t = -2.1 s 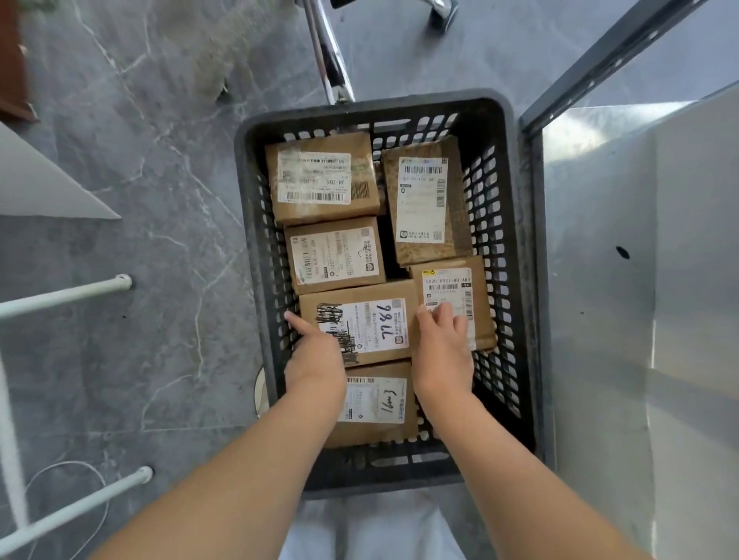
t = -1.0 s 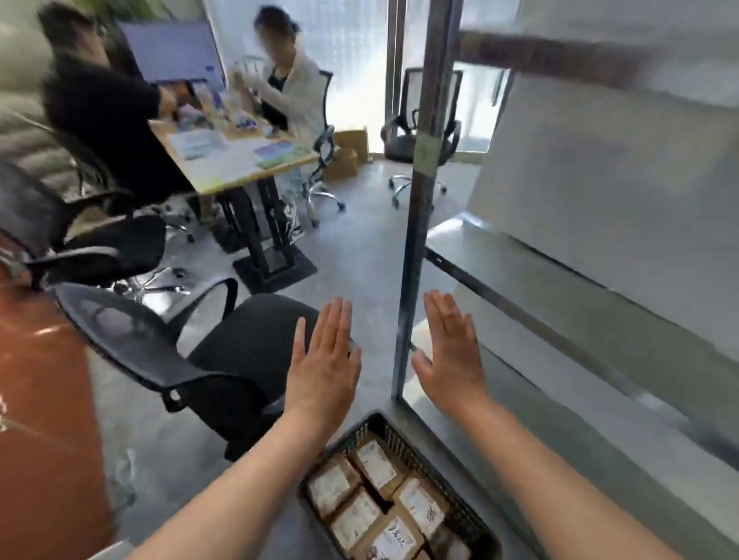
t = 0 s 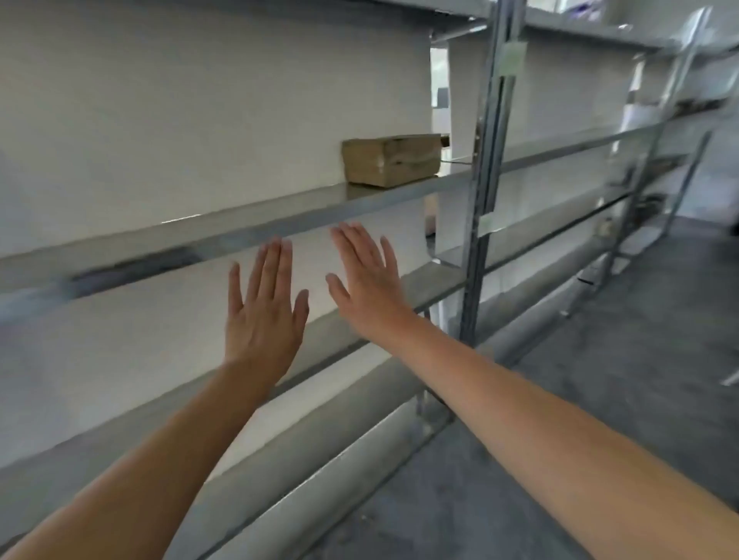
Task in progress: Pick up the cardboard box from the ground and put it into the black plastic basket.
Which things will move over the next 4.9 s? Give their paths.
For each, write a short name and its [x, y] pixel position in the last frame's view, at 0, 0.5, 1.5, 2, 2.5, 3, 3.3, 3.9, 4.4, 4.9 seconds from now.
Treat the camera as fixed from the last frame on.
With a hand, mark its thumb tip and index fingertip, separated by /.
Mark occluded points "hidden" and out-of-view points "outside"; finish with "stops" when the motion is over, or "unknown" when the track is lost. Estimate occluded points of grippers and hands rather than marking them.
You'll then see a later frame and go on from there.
flat cardboard box marked 7786: hidden [602, 490] [602, 490] [602, 490] [602, 490] [602, 490] [600, 488] [651, 346] [667, 208] [590, 196]
left hand: [300, 289]/[279, 243] [539, 303]/[536, 265] [664, 319]/[673, 293] [708, 342]/[703, 324] [610, 410]/[604, 400] [578, 469]/[578, 473] [582, 471]/[579, 478] [625, 339]/[631, 337] [657, 212]/[634, 201] [581, 205]/[585, 200]
right hand: [331, 271]/[338, 227] [611, 298]/[623, 266] [725, 341]/outside outside [671, 436]/[680, 431] [619, 492]/[635, 499] [608, 495]/[609, 500] [671, 352]/[665, 352] [707, 216]/[694, 212] [613, 188]/[581, 212]

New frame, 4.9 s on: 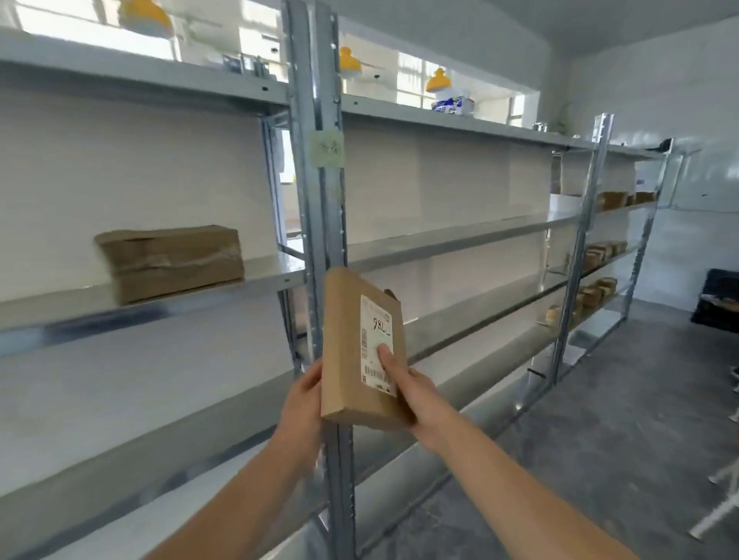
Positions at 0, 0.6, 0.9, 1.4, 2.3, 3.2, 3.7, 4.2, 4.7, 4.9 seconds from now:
flat cardboard box marked 7786: [364, 350] outside outside hidden hidden hidden hidden hidden hidden hidden
left hand: [341, 367]/[355, 357] outside outside unknown
right hand: [378, 347]/[370, 366] outside outside outside unknown

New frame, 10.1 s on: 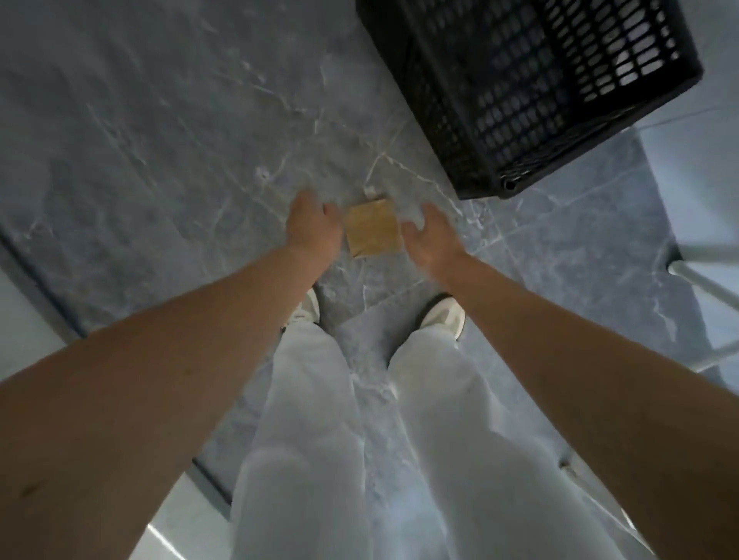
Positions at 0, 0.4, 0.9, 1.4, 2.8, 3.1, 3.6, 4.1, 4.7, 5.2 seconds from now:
small cube-shaped cardboard box: [372, 227] [371, 225] outside hidden hidden hidden hidden outside outside outside
left hand: [325, 203]/[308, 194] [351, 233]/[351, 226] [167, 13]/outside unknown
right hand: [406, 220]/[427, 203] [388, 203]/[394, 208] outside unknown

